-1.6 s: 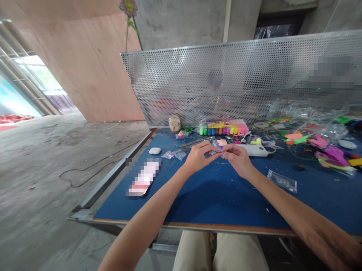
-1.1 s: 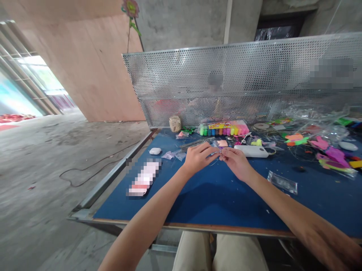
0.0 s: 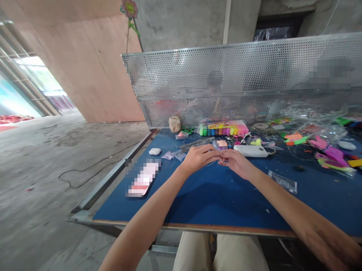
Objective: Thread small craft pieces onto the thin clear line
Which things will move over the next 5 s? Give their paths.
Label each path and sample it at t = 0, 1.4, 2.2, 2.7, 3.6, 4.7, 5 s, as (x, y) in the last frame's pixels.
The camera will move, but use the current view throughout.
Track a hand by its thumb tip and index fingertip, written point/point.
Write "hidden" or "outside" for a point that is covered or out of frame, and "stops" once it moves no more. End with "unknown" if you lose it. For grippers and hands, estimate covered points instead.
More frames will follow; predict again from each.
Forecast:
left hand: (219, 160)/(221, 154) (213, 157)/(220, 154) (214, 158)/(219, 155) (218, 154)/(218, 153) (216, 157)/(217, 156) (218, 152)/(219, 154) (217, 151)/(218, 153)

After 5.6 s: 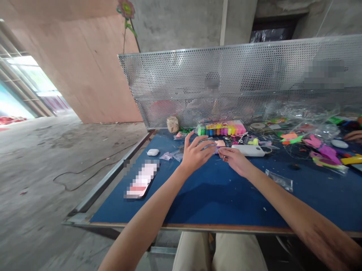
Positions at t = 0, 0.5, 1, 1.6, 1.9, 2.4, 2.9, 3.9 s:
left hand: (213, 152)/(217, 150) (212, 152)/(217, 151) (213, 152)/(216, 152) (218, 155)/(217, 147) (216, 151)/(212, 138) (219, 149)/(219, 145) (216, 146)/(216, 146) (215, 147)/(208, 136)
right hand: (220, 150)/(219, 153) (219, 151)/(220, 156) (220, 153)/(220, 156) (223, 149)/(224, 153) (228, 144)/(228, 150) (226, 144)/(226, 149) (223, 145)/(218, 153) (227, 146)/(223, 145)

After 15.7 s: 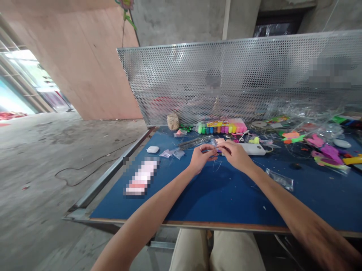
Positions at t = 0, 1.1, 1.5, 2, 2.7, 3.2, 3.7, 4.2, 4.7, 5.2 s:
left hand: (219, 151)/(215, 150) (218, 151)/(215, 147) (219, 151)/(216, 148) (217, 152)/(210, 140) (216, 150)/(216, 147) (217, 150)/(218, 148) (217, 148)/(218, 147) (217, 147)/(216, 146) (216, 147)/(218, 145) (217, 148)/(218, 149)

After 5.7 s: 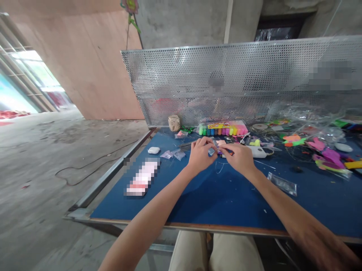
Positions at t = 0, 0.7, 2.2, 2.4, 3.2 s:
left hand: (215, 152)/(216, 150) (218, 152)/(217, 152) (218, 152)/(219, 150) (220, 151)/(219, 151) (218, 157)/(218, 158)

